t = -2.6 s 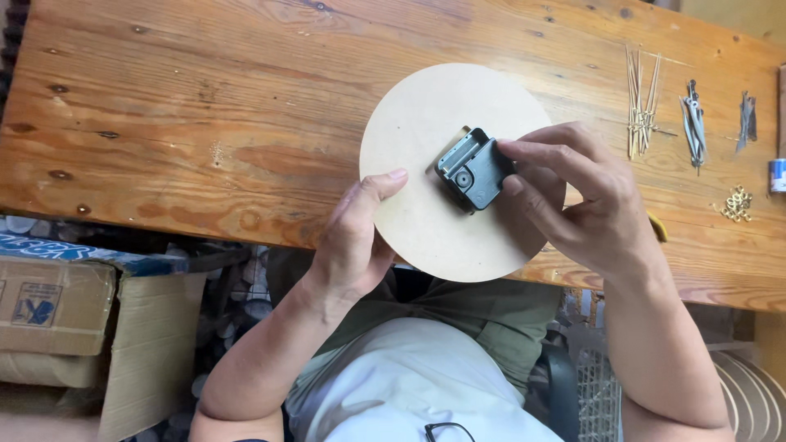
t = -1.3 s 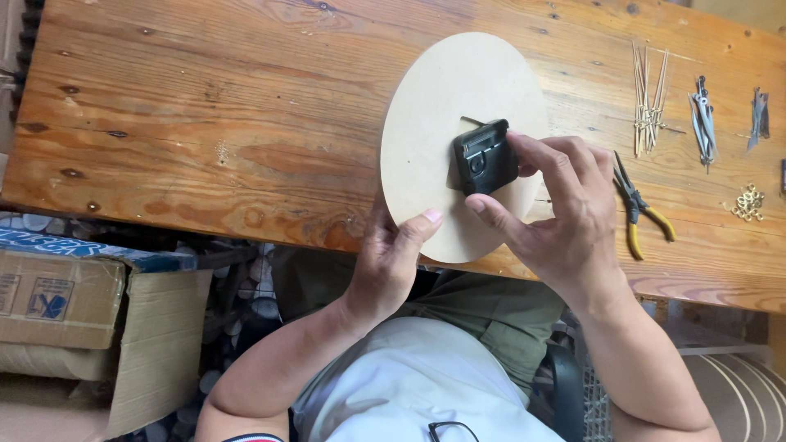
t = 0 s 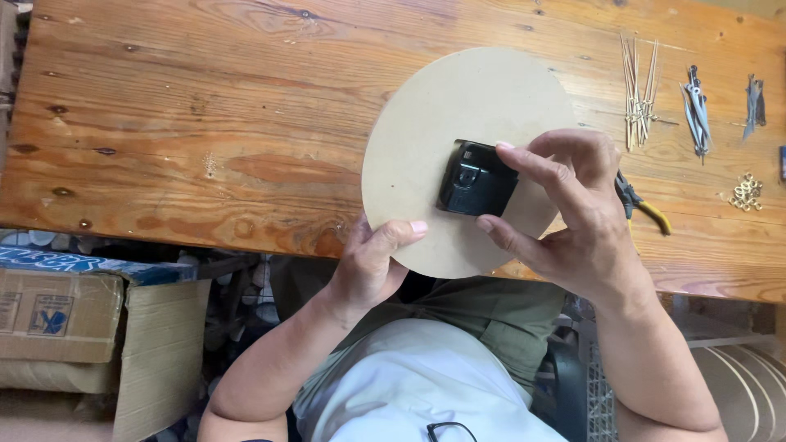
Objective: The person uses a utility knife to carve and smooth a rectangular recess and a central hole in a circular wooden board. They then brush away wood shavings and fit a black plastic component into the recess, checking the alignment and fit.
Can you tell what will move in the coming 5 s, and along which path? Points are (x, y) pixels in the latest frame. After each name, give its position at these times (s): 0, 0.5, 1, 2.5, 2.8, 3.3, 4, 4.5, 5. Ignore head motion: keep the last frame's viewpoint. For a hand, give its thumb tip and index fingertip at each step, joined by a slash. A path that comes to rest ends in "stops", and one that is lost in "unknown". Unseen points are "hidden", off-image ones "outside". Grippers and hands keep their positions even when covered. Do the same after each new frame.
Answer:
round wooden board: (469, 162) (474, 167) (488, 173) (468, 191) (468, 189) (467, 193) (471, 191) (471, 192) (494, 232)
black plastic clock movement: (479, 180) (473, 179) (486, 190) (466, 216) (467, 216) (465, 218) (462, 214) (462, 213) hidden
left hand: (425, 242)/(424, 234) (422, 214)/(426, 180) (402, 217)/(422, 174) (432, 226)/(386, 167) (439, 231)/(372, 151) (439, 240)/(364, 174) (437, 229)/(378, 164) (439, 227)/(379, 163) (460, 258)/(393, 204)
right hand: (482, 224)/(505, 155) (556, 185)/(605, 104) (529, 196)/(593, 107) (499, 243)/(584, 142) (495, 243)/(581, 142) (492, 243)/(580, 153) (497, 238)/(579, 150) (500, 236)/(575, 140) (516, 268)/(625, 221)

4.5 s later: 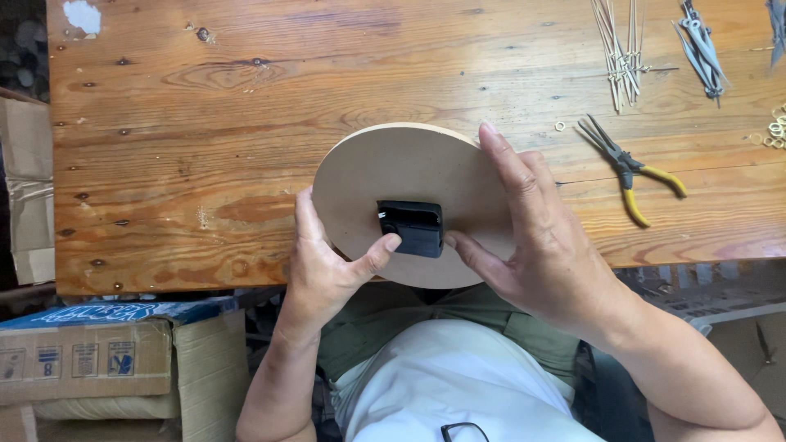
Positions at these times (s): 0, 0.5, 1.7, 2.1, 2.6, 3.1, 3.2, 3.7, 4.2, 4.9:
round wooden board: (415, 206) (433, 247) (440, 310) (425, 313) (425, 317) (396, 237) (396, 219) (398, 196) (402, 191) (404, 207)
black plastic clock movement: (410, 228) hidden hidden hidden hidden (398, 257) (395, 239) (396, 226) (403, 219) (401, 231)
left hand: (395, 244)/(334, 191) (408, 276)/(325, 239) (322, 320)/(322, 306) (303, 308)/(304, 296) (296, 305)/(295, 292) (391, 267)/(293, 250) (390, 258)/(295, 235) (393, 251)/(270, 207) (382, 242)/(288, 202) (398, 257)/(259, 195)
right hand: (452, 245)/(490, 140) (475, 274)/(557, 216) (568, 325)/(576, 300) (567, 333)/(566, 314) (602, 340)/(578, 308) (449, 252)/(535, 197) (443, 247)/(528, 186) (439, 248)/(513, 146) (440, 236)/(498, 127) (449, 239)/(505, 154)

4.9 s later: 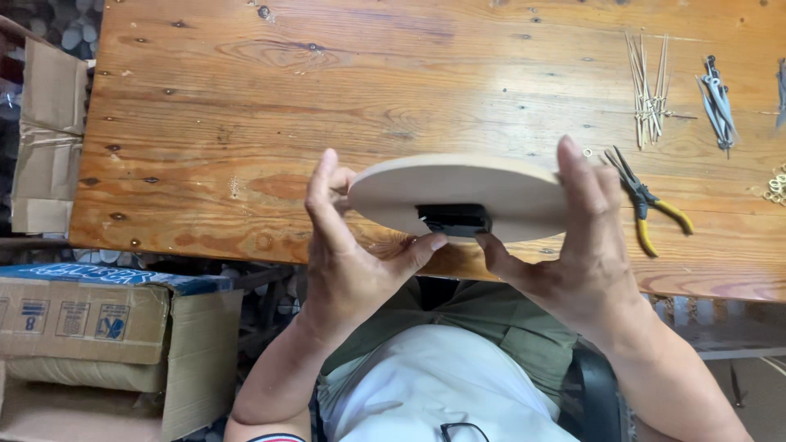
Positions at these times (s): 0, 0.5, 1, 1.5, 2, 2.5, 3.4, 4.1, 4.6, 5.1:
round wooden board: (459, 198) (445, 227) (434, 226) (434, 229) (435, 235) (436, 231) (453, 258) (467, 276) (476, 261) (495, 244)
black plastic clock movement: (453, 220) (443, 239) hidden hidden hidden hidden hidden hidden hidden hidden
left hand: (445, 245)/(327, 165) (466, 256)/(390, 210) (437, 246)/(352, 215) (430, 254)/(356, 231) (413, 252)/(353, 241) (418, 262)/(356, 239) (374, 281)/(373, 292) (403, 305)/(405, 317) (411, 270)/(387, 281) (451, 275)/(386, 222)
right hand: (487, 238)/(571, 159) (473, 250)/(525, 209) (461, 248)/(510, 217) (468, 254)/(514, 238) (470, 264)/(521, 245) (464, 268)/(524, 248) (558, 292)/(562, 277) (575, 305)/(584, 280) (578, 277)/(589, 263) (516, 260)/(580, 241)

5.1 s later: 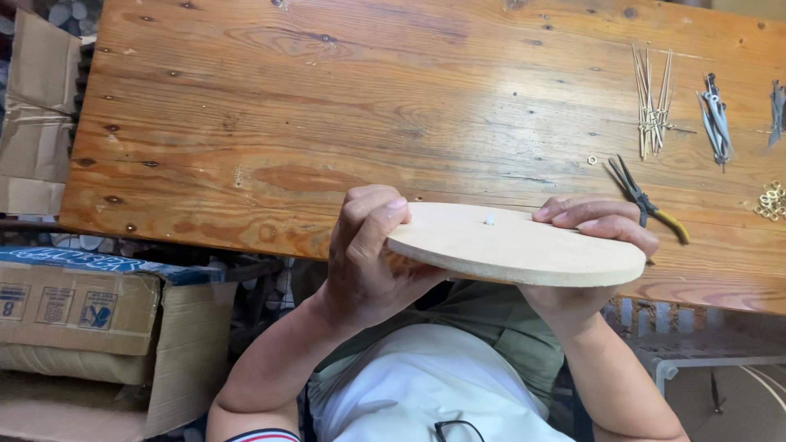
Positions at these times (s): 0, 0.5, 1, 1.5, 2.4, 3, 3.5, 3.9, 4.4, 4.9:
round wooden board: (510, 243) (516, 204) (477, 181) (474, 181) (472, 187) (477, 185) (482, 181) (499, 179) (491, 187) (485, 194)
black plastic clock movement: hidden (490, 223) (483, 200) (486, 199) (488, 202) (484, 203) (486, 199) (488, 204) (480, 210) (475, 217)
left hand: (464, 272)/(403, 216) (497, 237)/(408, 165) (419, 182)/(419, 194) (423, 186)/(422, 191) (424, 194)/(424, 202) (411, 183)/(411, 202) (417, 187)/(416, 187) (470, 231)/(391, 137) (482, 219)/(381, 147) (469, 233)/(379, 167)
right hand: (529, 260)/(594, 244) (515, 247)/(607, 187) (510, 217)/(601, 162) (465, 233)/(522, 186) (465, 238)/(524, 194) (512, 224)/(607, 159) (508, 219)/(595, 143) (506, 229)/(634, 165) (509, 233)/(612, 174) (508, 243)/(619, 185)

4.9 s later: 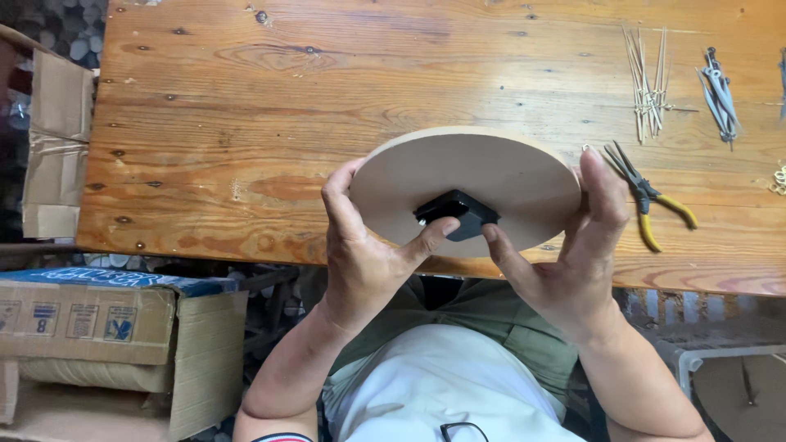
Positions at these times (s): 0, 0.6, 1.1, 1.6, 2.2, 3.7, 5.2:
round wooden board: (465, 192) (472, 204) (482, 213) (486, 217) (486, 217) (432, 196) (449, 193)
black plastic clock movement: (457, 215) (481, 216) hidden hidden hidden (455, 215) (469, 201)
left hand: (452, 231)/(360, 172) (447, 259)/(424, 266) (456, 290)/(435, 285) (458, 290)/(435, 287) (458, 292)/(437, 289) (406, 244)/(408, 245) (437, 259)/(436, 199)
right hand: (496, 238)/(598, 173) (502, 211)/(525, 196) (466, 250)/(507, 207) (467, 250)/(509, 217) (469, 250)/(508, 221) (450, 241)/(471, 201) (466, 237)/(490, 191)

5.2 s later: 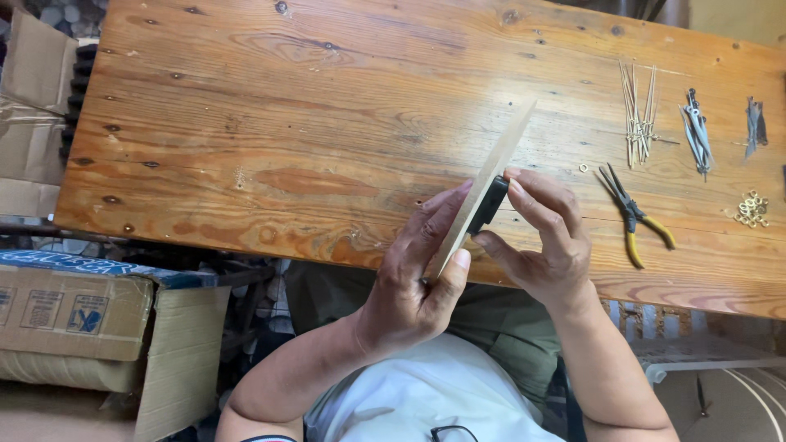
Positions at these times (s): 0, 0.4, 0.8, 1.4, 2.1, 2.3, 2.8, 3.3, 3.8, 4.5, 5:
round wooden board: (481, 194) (479, 194) (480, 196) (485, 199) (520, 200) (513, 198) (478, 205) (483, 213) (483, 206) (466, 186) (468, 179)
black plastic clock movement: (489, 205) (484, 208) (485, 209) (492, 209) (488, 215) (487, 217) (483, 222) (485, 233) (483, 226) (518, 209) (495, 199)
left hand: (462, 258)/(470, 199) (455, 260)/(466, 201) (456, 264)/(467, 207) (463, 266)/(481, 207) (494, 273)/(515, 207) (487, 269)/(505, 207) (437, 276)/(441, 228) (437, 276)/(445, 236) (441, 265)/(451, 231) (422, 252)/(416, 214) (426, 251)/(412, 206)
right hand: (481, 240)/(512, 197) (471, 238)/(506, 196) (471, 238)/(503, 197) (481, 239)/(508, 201) (508, 237)/(542, 202) (504, 235)/(534, 201) (466, 249)/(521, 221) (471, 253)/(502, 234) (468, 250)/(502, 226) (495, 249)/(555, 188) (472, 233)/(531, 181)

